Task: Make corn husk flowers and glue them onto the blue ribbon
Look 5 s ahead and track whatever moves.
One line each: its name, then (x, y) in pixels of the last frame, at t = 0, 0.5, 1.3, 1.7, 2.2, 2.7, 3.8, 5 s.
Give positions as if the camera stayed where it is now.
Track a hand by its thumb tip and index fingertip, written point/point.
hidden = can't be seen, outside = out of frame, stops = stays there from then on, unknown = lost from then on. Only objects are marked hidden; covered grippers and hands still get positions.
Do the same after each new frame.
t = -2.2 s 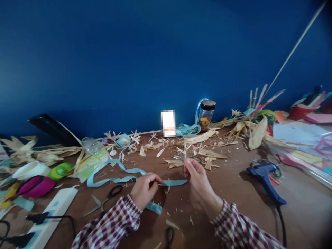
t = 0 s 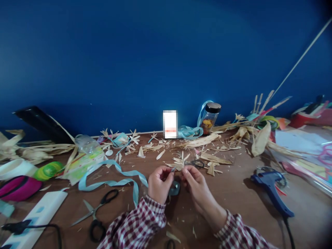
corn husk flower: (182, 160) (180, 162) (182, 159) (174, 165) stops
right hand: (184, 169)/(184, 172) (182, 172)/(181, 174) (185, 169)/(184, 171) (181, 173)/(180, 173) (180, 173)/(179, 175) (180, 174)/(180, 178) stops

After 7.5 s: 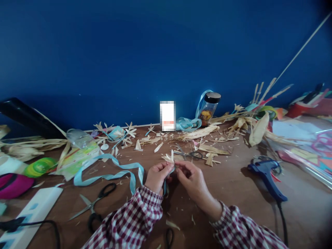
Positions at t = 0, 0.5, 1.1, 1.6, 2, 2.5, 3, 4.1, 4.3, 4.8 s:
corn husk flower: (170, 159) (171, 159) (169, 159) (168, 159) (174, 165) stops
right hand: (178, 170)/(174, 164) (177, 169)/(174, 164) (177, 171)/(173, 166) (178, 167)/(175, 165) (180, 165)/(178, 165) (181, 162)/(182, 166) (179, 165)/(179, 165) (179, 170)/(180, 166) stops

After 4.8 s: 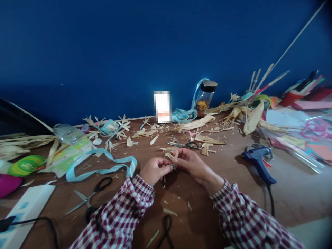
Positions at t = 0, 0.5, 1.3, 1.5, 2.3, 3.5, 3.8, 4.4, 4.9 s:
right hand: (174, 160)/(175, 157) (175, 160)/(178, 157) (173, 161)/(178, 155) (174, 161)/(177, 157) (175, 157)/(175, 153) (174, 160)/(177, 151) (173, 160)/(176, 151) stops

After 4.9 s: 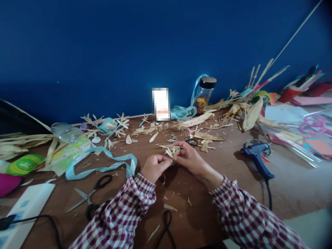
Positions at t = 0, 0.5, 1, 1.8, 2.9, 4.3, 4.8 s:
blue hot glue gun: (256, 154) (256, 154) (256, 154) (256, 154) hidden (206, 173) (208, 173)
corn husk flower: (171, 154) (172, 153) (172, 151) (173, 160) (174, 163) stops
left hand: (173, 160)/(172, 164) (172, 160)/(171, 164) (172, 157)/(171, 161) (175, 166)/(172, 167) (171, 174)/(174, 171) (172, 179)/(174, 178) (173, 179)/(174, 178)
right hand: (173, 158)/(174, 146) (174, 158)/(175, 146) (182, 151)/(181, 144) (278, 170)/(276, 166) unknown

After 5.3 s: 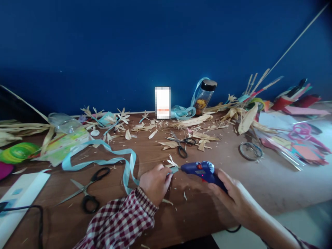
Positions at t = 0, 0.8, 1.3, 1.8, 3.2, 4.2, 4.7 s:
right hand: (209, 182)/(208, 179) (207, 177)/(206, 182) (205, 177)/(205, 181) (214, 173)/(212, 181) (208, 176)/(208, 185) (206, 175)/(210, 190) (205, 174)/(210, 188)

